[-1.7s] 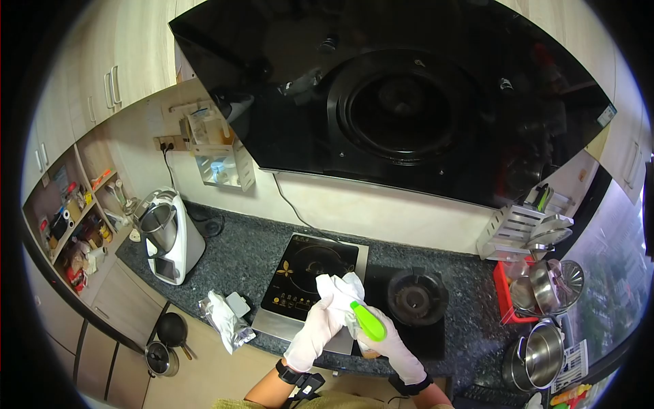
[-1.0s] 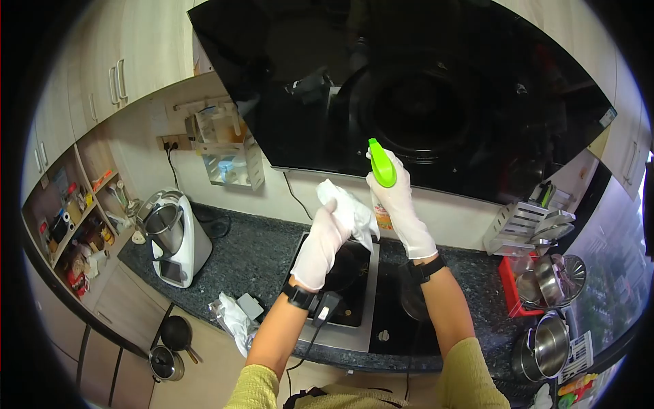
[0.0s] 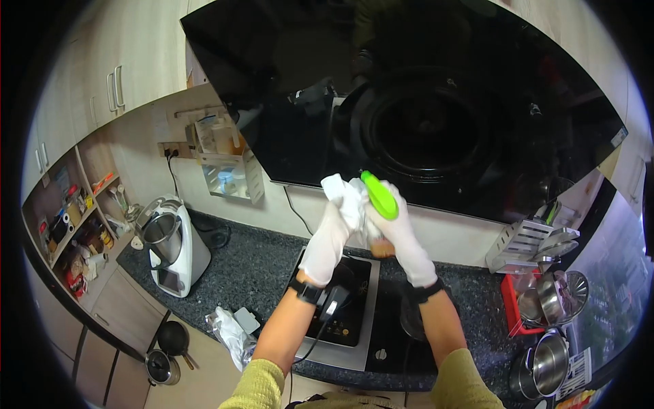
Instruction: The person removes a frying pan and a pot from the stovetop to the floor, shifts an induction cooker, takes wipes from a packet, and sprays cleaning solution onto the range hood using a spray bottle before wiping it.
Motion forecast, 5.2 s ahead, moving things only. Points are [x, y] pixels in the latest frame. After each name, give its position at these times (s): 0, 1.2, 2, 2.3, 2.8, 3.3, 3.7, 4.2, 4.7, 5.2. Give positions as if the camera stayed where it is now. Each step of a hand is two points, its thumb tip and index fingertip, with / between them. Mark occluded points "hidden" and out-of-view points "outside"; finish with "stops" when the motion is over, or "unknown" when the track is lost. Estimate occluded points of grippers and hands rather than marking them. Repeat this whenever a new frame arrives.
spray bottle with green trigger head: [381, 215] [381, 209] [404, 210] [403, 202] [425, 210] [457, 219] [473, 214] [490, 200] [455, 175] [442, 164]
white wipe: [348, 200] [349, 194] [375, 188] [375, 184] [396, 189] [430, 193] [447, 186] [462, 173] [421, 152] [407, 147]
left hand: [341, 196]/[353, 192] [341, 186]/[355, 184] [372, 184]/[389, 183] [374, 181]/[390, 177] [394, 184]/[409, 183] [426, 188]/[439, 188] [444, 181]/[456, 180] [457, 169]/[471, 164] [418, 147]/[436, 145] [403, 140]/[422, 137]
right hand: [367, 209]/[371, 189] [372, 199]/[376, 181] [394, 205]/[401, 186] [393, 195]/[399, 180] [415, 205]/[423, 192] [448, 209]/[459, 194] [466, 202]/[476, 191] [483, 187]/[493, 173] [447, 158]/[456, 146] [431, 150]/[440, 134]

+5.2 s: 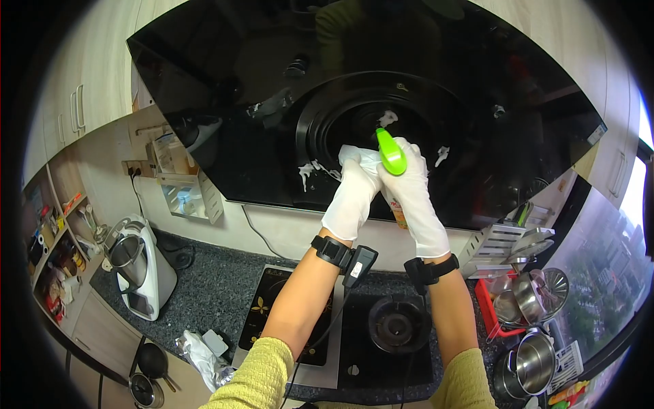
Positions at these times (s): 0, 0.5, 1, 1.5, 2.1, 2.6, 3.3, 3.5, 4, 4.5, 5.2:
spray bottle with green trigger head: [394, 178] [383, 178] [415, 205] [413, 194] [412, 202] [399, 202] [398, 187] [404, 191] [426, 241] [404, 261] [399, 273]
white wipe: [361, 160] [353, 162] [374, 175] [377, 163] [380, 171] [366, 169] [359, 163] [364, 163] [378, 179] [357, 231] [345, 254]
left hand: [357, 153]/[377, 148] [353, 156]/[374, 153] [362, 165]/[378, 163] [368, 157]/[386, 159] [366, 162]/[387, 159] [362, 165]/[377, 162] [358, 159]/[372, 159] [360, 158]/[375, 158] [363, 172]/[375, 167] [344, 221]/[358, 216] [329, 241]/[344, 238]
right hand: [382, 163]/[392, 145] [374, 174]/[380, 152] [403, 185]/[414, 168] [404, 174]/[411, 160] [407, 183]/[411, 168] [385, 186]/[395, 172] [381, 174]/[389, 168] [389, 179]/[395, 169] [419, 233]/[425, 211] [402, 247]/[406, 227] [392, 258]/[396, 239]

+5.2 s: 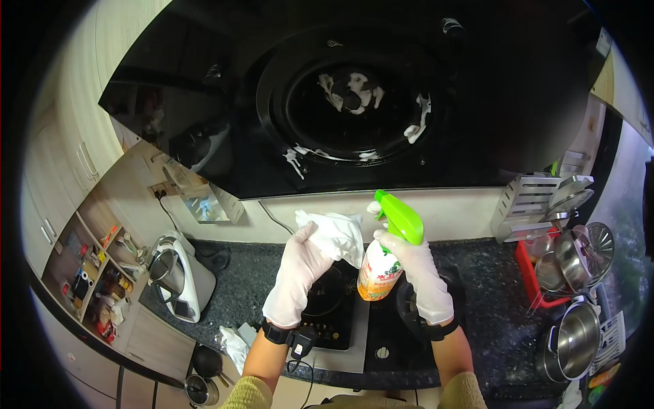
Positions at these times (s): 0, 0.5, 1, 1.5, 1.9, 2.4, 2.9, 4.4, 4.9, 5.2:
spray bottle with green trigger head: [388, 251] [416, 252] [416, 257] [357, 268] [253, 180] [265, 151] [301, 115] [414, 293] [455, 319] [447, 320]
white wipe: [334, 234] [343, 244] [354, 258] [329, 247] [290, 169] [286, 137] [326, 109] [358, 246] [354, 270] [363, 275]
left hand: [314, 223]/[333, 218] [327, 233]/[346, 228] [337, 249]/[355, 245] [310, 239]/[330, 231] [280, 165]/[301, 151] [289, 130]/[308, 114] [321, 103]/[347, 91] [332, 235]/[354, 223] [331, 259]/[351, 249] [340, 263]/[360, 255]
right hand: [376, 234]/[382, 212] [377, 257]/[383, 231] [386, 268]/[392, 248] [361, 256]/[370, 227] [303, 169]/[298, 140] [288, 134]/[292, 118] [338, 106]/[342, 87] [446, 262]/[461, 233] [479, 296]/[494, 272] [468, 300]/[484, 274]

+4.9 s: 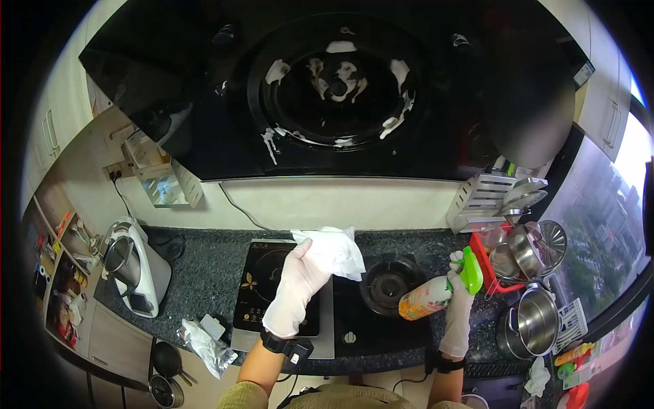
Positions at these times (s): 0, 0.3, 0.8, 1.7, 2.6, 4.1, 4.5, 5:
spray bottle with green trigger head: [441, 289] [432, 292] [440, 299] [476, 306] stops
white wipe: [332, 252] [340, 256] [335, 246] [327, 260] [313, 257] [266, 316] [274, 316] [198, 325]
left hand: [310, 241]/[328, 231] [318, 245]/[335, 237] [317, 234]/[335, 226] [304, 250]/[320, 240] [293, 248]/[308, 238] [242, 316]/[256, 300] [250, 313]/[262, 301] [174, 327]/[186, 312]
right hand: [449, 275]/[461, 253] [439, 279]/[452, 256] [450, 284]/[462, 264] [483, 290]/[494, 288] [473, 306]/[489, 307] [303, 283]/[299, 270] [284, 289]/[279, 280] [246, 341]/[235, 331]

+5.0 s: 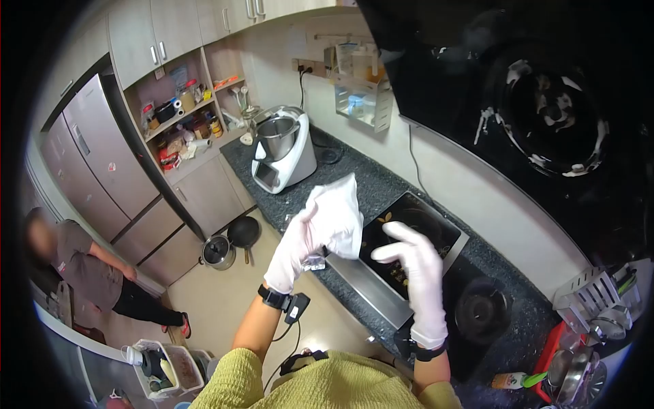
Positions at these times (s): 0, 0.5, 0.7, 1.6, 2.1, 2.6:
white wipe: [336, 217] [288, 201] [278, 204] [297, 234] [312, 236] [385, 230]
left hand: [314, 203]/[333, 200] [265, 200]/[286, 194] [256, 201]/[276, 194] [276, 213]/[290, 205] [269, 214]/[289, 218] [250, 264]/[266, 262]
right hand: [393, 250]/[386, 237] [301, 232]/[299, 237] [302, 235]/[300, 239] [313, 233]/[312, 225] [326, 232]/[323, 222] [399, 220]/[397, 215]

